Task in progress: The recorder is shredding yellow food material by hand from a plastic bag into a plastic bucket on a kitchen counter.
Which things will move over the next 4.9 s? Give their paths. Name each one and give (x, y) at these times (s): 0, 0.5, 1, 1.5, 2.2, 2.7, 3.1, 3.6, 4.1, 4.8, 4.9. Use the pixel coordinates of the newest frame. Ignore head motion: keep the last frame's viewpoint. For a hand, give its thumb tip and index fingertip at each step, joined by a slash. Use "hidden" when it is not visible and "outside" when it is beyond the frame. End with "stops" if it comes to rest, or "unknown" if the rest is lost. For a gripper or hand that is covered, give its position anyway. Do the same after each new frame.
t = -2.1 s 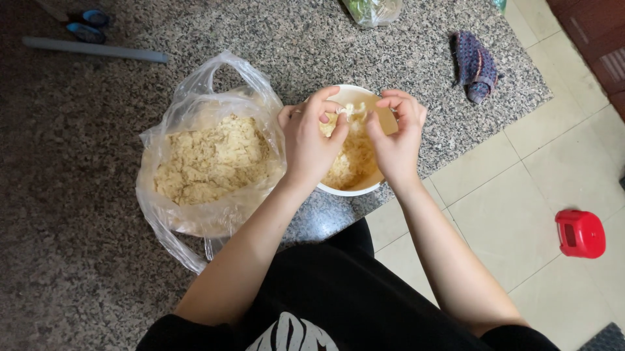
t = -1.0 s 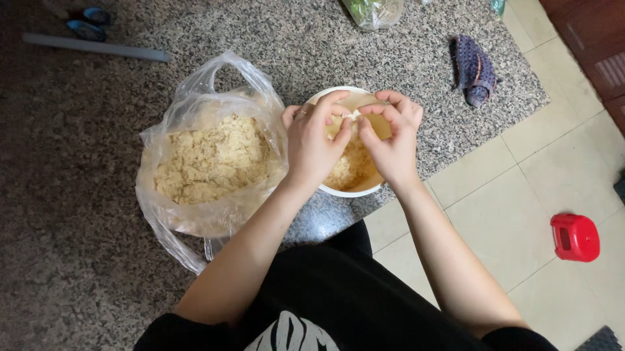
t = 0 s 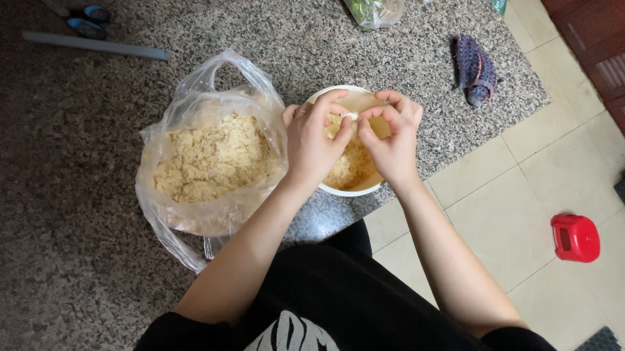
left hand: (349, 121)/(345, 93) (346, 120)/(344, 93) (350, 118)/(346, 110) (354, 121)/(347, 119) (355, 123)/(347, 118) (351, 123)/(345, 122) stops
right hand: (361, 124)/(364, 119) (376, 115)/(378, 114) (365, 120)/(368, 116) (363, 120)/(366, 117) (361, 121)/(365, 117) (364, 120)/(368, 117) (375, 115)/(380, 111) (363, 122)/(367, 120) (360, 123)/(364, 113) (371, 116)/(376, 113) (373, 114)/(378, 112)

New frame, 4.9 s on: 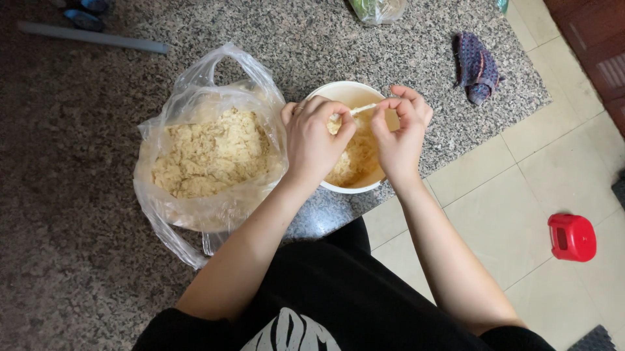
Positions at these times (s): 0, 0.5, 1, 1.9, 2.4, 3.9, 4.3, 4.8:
left hand: (351, 119)/(344, 116) (353, 114)/(348, 112) (350, 118)/(345, 114) (346, 117)/(345, 84) (345, 119)/(342, 86) (350, 118)/(340, 79) (251, 147)/(251, 142) (219, 171)/(230, 162)
right hand: (376, 112)/(380, 110) (361, 119)/(363, 113) (375, 112)/(379, 111) (355, 123)/(359, 115) (371, 115)/(376, 112) (372, 110)/(375, 106) stops

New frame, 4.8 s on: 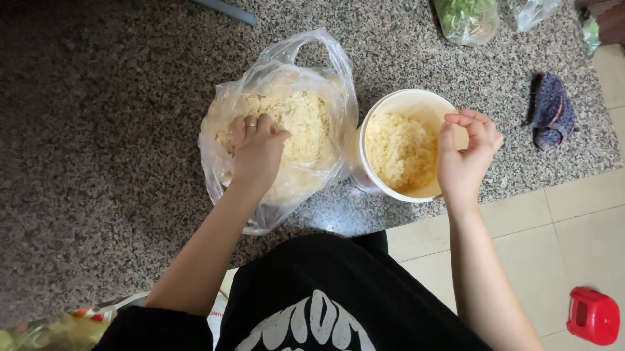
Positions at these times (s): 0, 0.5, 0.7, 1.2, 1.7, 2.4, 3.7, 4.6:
pale yellow food clump: hidden hidden hidden hidden (413, 106) (434, 110) (436, 113) (448, 118)
left hand: (277, 147)/(288, 142) (277, 151)/(272, 139) (277, 148)/(273, 140) (286, 127)/(280, 125) (408, 108)/(406, 104) (424, 111)/(422, 103) (430, 117)/(426, 108) (349, 99)/(343, 89)
right hand: (447, 126)/(447, 124) (448, 126)/(448, 124) (449, 127)/(449, 124) (452, 125)/(453, 122) (445, 127)/(449, 120) (458, 124)/(460, 125) (440, 127)/(446, 122) (452, 126)/(456, 125)

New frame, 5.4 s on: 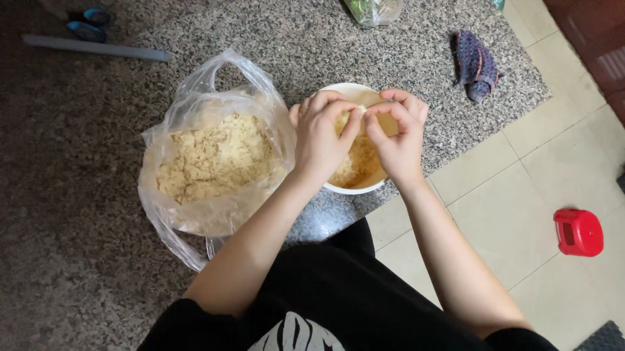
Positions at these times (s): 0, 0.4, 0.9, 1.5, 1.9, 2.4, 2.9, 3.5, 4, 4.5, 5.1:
left hand: (359, 114)/(353, 109) (352, 112)/(349, 106) (353, 114)/(352, 108) (355, 117)/(353, 109) (352, 123)/(353, 108) (339, 120)/(338, 107) (221, 169)/(219, 161) (222, 160)/(217, 155) (225, 162)/(220, 158) (232, 175)/(230, 163) (231, 175)/(233, 167)
right hand: (367, 119)/(372, 115) (378, 113)/(382, 110) (377, 113)/(379, 111) (374, 116)/(376, 113) (372, 121)/(370, 113) (375, 118)/(373, 110) (378, 115)/(375, 111) stops

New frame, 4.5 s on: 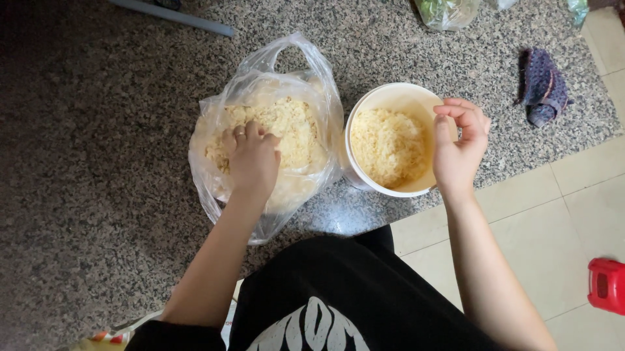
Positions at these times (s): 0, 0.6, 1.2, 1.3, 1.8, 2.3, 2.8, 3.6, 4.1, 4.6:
pale yellow food clump: hidden hidden hidden hidden hidden (363, 107) (421, 102) stops
left hand: (277, 155)/(276, 143) (276, 155)/(280, 147) (272, 150)/(267, 146) (274, 142)/(267, 139) (264, 141)/(258, 139) (357, 115)/(349, 105) (418, 110)/(411, 102) (415, 108)/(410, 101) (416, 111)/(411, 103) (418, 113)/(412, 106)
right hand: (440, 119)/(437, 116) (440, 118)/(437, 115) (440, 119)/(436, 116) (439, 118)/(436, 116) (439, 118)/(436, 116) (434, 120)/(433, 117) (430, 120)/(434, 115) (424, 123)/(429, 117) stops

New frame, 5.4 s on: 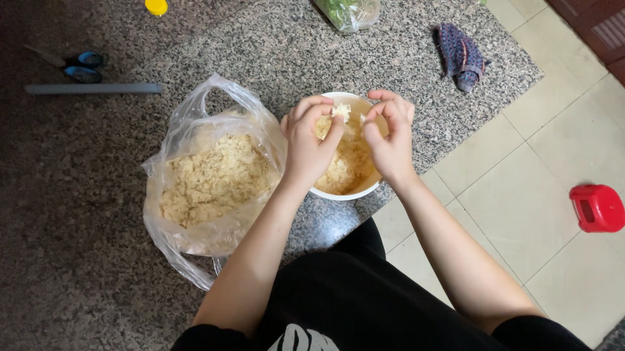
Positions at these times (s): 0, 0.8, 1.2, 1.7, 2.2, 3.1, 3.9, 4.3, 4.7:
right hand: (366, 125)/(370, 120) (359, 124)/(360, 116) (362, 124)/(366, 120) (365, 125)/(362, 115) (364, 124)/(367, 119) (350, 127)/(350, 120) (363, 126)/(366, 124) (349, 127)/(351, 120) (361, 127)/(364, 124)

